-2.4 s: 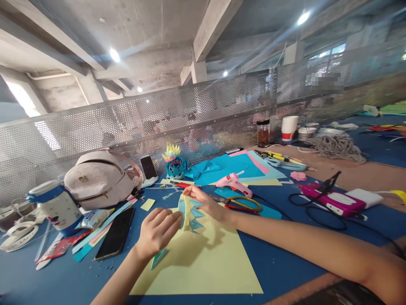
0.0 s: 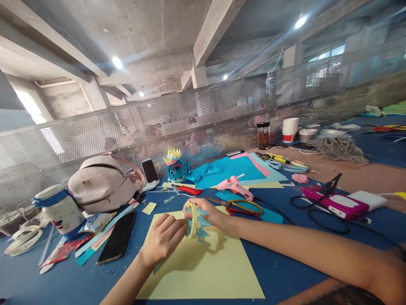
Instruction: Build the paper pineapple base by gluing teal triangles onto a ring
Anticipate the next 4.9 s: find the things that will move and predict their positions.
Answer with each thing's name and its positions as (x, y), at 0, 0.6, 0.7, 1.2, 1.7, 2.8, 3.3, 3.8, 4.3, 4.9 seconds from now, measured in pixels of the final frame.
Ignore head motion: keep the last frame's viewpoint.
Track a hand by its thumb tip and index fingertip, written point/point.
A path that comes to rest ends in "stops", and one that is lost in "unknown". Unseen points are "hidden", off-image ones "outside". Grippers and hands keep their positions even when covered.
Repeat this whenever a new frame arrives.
yellow paper ring with teal triangles: (195, 221) (195, 221) (195, 221) (195, 220) (196, 220) (175, 200) (181, 201) (180, 203) (182, 200) (180, 204)
left hand: (183, 230)/(187, 227) (183, 229)/(187, 226) (183, 229)/(187, 226) (182, 228)/(187, 227) (184, 230)/(190, 229) (174, 207)/(173, 208) (169, 203)/(175, 210) (185, 216)/(182, 223) (181, 213)/(179, 219) (173, 209)/(167, 223)
right hand: (185, 217)/(190, 215) (185, 216)/(195, 216) (185, 215)/(197, 216) (187, 213)/(197, 216) (186, 212)/(194, 214) (188, 206)/(184, 199) (186, 210)/(189, 210) (185, 215)/(188, 215) (187, 211)/(190, 211) (185, 217)/(189, 216)

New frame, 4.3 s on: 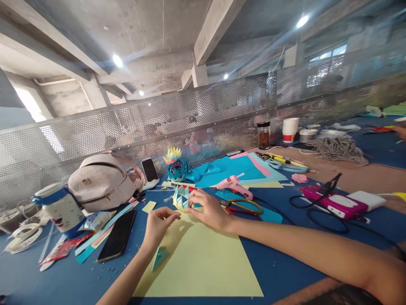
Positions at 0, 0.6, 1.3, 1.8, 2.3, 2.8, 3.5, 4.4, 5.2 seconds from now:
left hand: (180, 212)/(179, 217) (173, 208)/(167, 222) (177, 212)/(177, 216) (176, 210)/(174, 214) (175, 212)/(176, 216) (174, 208)/(176, 210) (169, 205)/(167, 217) (178, 209)/(179, 218) (176, 210)/(164, 225)

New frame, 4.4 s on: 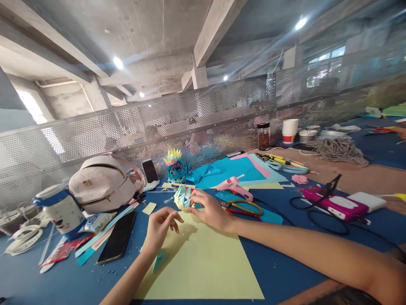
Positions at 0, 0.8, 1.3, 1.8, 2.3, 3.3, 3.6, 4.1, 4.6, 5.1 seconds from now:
yellow paper ring with teal triangles: (183, 198) (183, 198) (183, 199) (183, 198) (179, 204) (172, 198) (172, 199) (176, 202) (172, 200) (172, 200)
left hand: (178, 211)/(179, 219) (176, 211)/(164, 226) (158, 220)/(152, 228) (163, 211)/(159, 228) (178, 209)/(181, 208) (170, 204)/(169, 209) (168, 204)/(169, 207) (171, 206)/(174, 208) (167, 204)/(168, 208) (167, 203)/(167, 208)
right hand: (186, 209)/(191, 209) (186, 208)/(191, 209) (187, 208)/(191, 209) (187, 208)/(191, 209) (185, 213)/(187, 213) (192, 215)/(187, 212) (191, 217)/(186, 214) (183, 217)/(185, 212) (184, 209)/(187, 212) (191, 194)/(193, 198)

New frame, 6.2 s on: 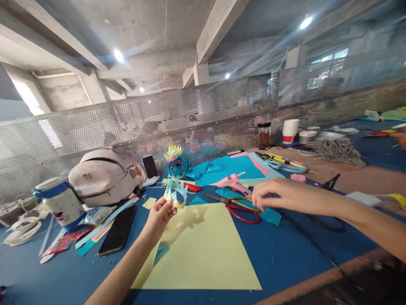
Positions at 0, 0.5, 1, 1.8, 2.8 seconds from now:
pink hot glue gun: (232, 182) (229, 181) (220, 186) (204, 195) hidden
left hand: (172, 199)/(174, 202) (176, 203)/(173, 202) (174, 206)/(170, 211) (178, 206)/(175, 214) (175, 205)/(178, 208)
right hand: (256, 205)/(261, 212) (234, 188)/(238, 189) unknown

